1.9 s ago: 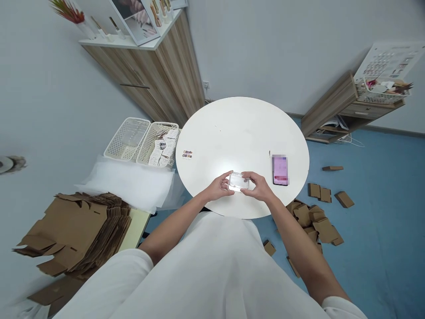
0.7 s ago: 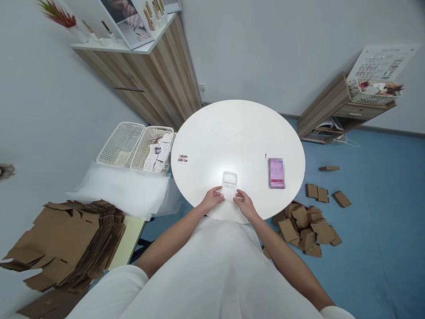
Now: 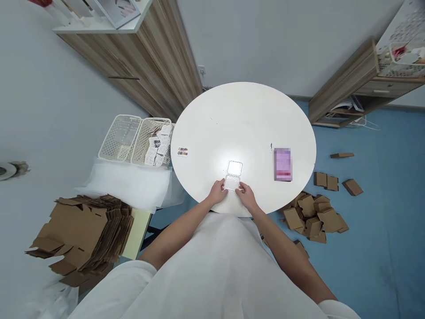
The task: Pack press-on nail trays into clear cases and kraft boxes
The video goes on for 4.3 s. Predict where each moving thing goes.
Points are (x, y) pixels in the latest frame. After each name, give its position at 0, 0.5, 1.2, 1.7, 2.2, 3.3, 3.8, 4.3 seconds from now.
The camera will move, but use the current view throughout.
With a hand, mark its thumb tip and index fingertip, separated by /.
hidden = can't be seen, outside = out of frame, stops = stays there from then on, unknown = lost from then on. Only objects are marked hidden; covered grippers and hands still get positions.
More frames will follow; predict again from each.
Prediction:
white tray of press-on nails: (183, 152) (183, 152) (183, 152) (183, 152) (188, 157) (232, 184) stops
left hand: (226, 191)/(228, 187) (215, 189)/(216, 180) (178, 157)/(183, 150) (178, 158)/(183, 150) (185, 165)/(187, 152) (226, 191)/(229, 178) (226, 191)/(229, 176) (226, 188)/(228, 185)
right hand: (237, 190)/(239, 183) (240, 186)/(244, 179) (188, 160)/(191, 150) (189, 159)/(190, 150) (193, 164)/(195, 151) (236, 192)/(238, 178) stops

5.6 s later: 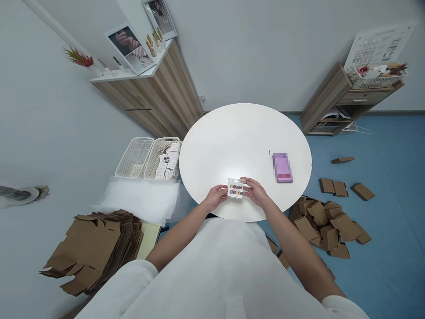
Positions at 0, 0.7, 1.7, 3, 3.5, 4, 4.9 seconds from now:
clear hinged plastic case: (236, 188) (234, 186) (235, 186) (220, 182) (197, 172) (189, 163) (189, 162)
white tray of press-on nails: (236, 190) (234, 187) (236, 186) (220, 182) (197, 172) (190, 163) (189, 162)
left hand: (228, 190)/(227, 189) (227, 188)/(226, 187) (231, 192)/(233, 191) (215, 190)/(214, 181) (194, 178)/(192, 171) (190, 170)/(186, 165) (191, 208)/(190, 202)
right hand: (246, 181)/(241, 180) (241, 189)/(242, 186) (243, 189)/(244, 185) (225, 185)/(229, 181) (199, 178)/(205, 171) (190, 169)/(194, 163) (199, 189)/(200, 184)

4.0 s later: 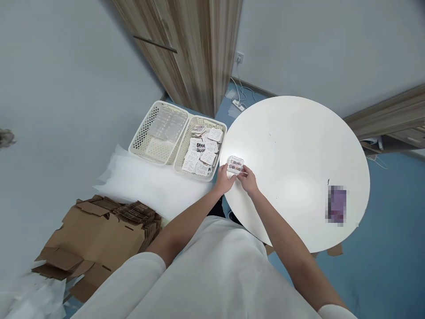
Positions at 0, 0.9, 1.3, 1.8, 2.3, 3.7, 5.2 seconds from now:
white foam wrapping sheet: (153, 185) (153, 185) (153, 185) (153, 185) (160, 188) (169, 194) (283, 198)
left hand: (235, 176)/(228, 164) (230, 222)/(225, 211) (220, 237)/(213, 224) (201, 231)/(195, 218) (189, 221)/(193, 220) (192, 221)/(194, 215) unknown
right hand: (238, 176)/(240, 166) (245, 205)/(243, 195) (234, 223)/(230, 215) (212, 228)/(209, 217) (191, 223)/(194, 211) (197, 210)/(189, 201) (291, 239)/(288, 227)

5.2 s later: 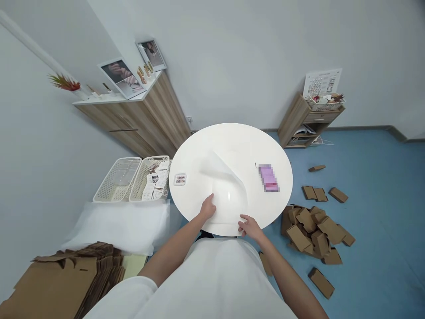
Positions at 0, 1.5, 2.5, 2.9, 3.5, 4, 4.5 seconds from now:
clear hinged plastic case: (180, 179) (180, 179) (179, 180) (182, 181) (219, 197) (229, 203) (227, 202)
white tray of press-on nails: (180, 179) (180, 179) (181, 180) (182, 181) (219, 197) (229, 203) (227, 202)
right hand: (239, 221)/(241, 215) (239, 214)/(237, 203) (182, 188)/(188, 179) (186, 190)/(189, 181) (225, 210)/(225, 200) (236, 215)/(234, 206) (235, 215)/(233, 206)

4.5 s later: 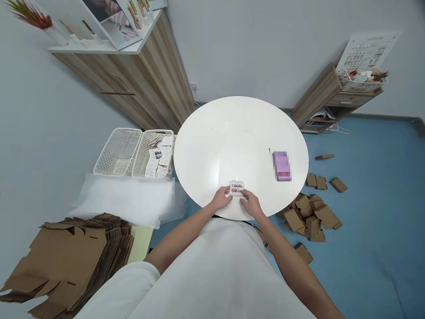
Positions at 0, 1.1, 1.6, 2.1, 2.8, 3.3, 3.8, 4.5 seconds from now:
clear hinged plastic case: (236, 188) (237, 189) (237, 189) (237, 189) (237, 189) (235, 191) (228, 204) hidden
left hand: (231, 197)/(231, 187) (229, 210)/(229, 203) (225, 200)/(228, 200) (223, 194)/(225, 196) (224, 192)/(230, 191) (231, 202)/(232, 192) (224, 209)/(225, 202) (224, 195)/(224, 193)
right hand: (242, 200)/(240, 191) (241, 203)/(241, 204) (244, 206)/(244, 201) (248, 195)/(247, 198) (247, 194)/(242, 193) (241, 200)/(241, 194) (233, 211)/(235, 205) (236, 194)/(236, 193)

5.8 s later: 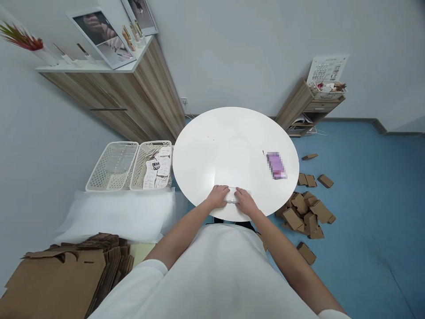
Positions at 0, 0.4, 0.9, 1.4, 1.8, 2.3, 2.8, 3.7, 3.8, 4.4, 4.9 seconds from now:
white foam wrapping sheet: (233, 178) (230, 186) (231, 180) (232, 181) (230, 184) (229, 192) (229, 185) (231, 185) (231, 185) (226, 185) (225, 185)
left hand: (227, 203)/(230, 193) (226, 210)/(229, 203) (222, 194)/(221, 192) (217, 189)/(214, 185) (225, 203)/(227, 190) (226, 211)/(227, 200) (221, 195)/(221, 192) (229, 206)/(234, 195) (229, 207)/(234, 195) (228, 209)/(233, 194) (226, 210)/(234, 196)
right hand: (239, 203)/(234, 196) (239, 210)/(236, 205) (239, 191)/(238, 189) (250, 194)/(252, 186) (236, 203)/(235, 193) (239, 212)/(236, 203) (238, 193)/(237, 190) (245, 197)/(255, 191) (245, 195)/(255, 190) (234, 192)/(233, 189) (239, 194)/(236, 188)

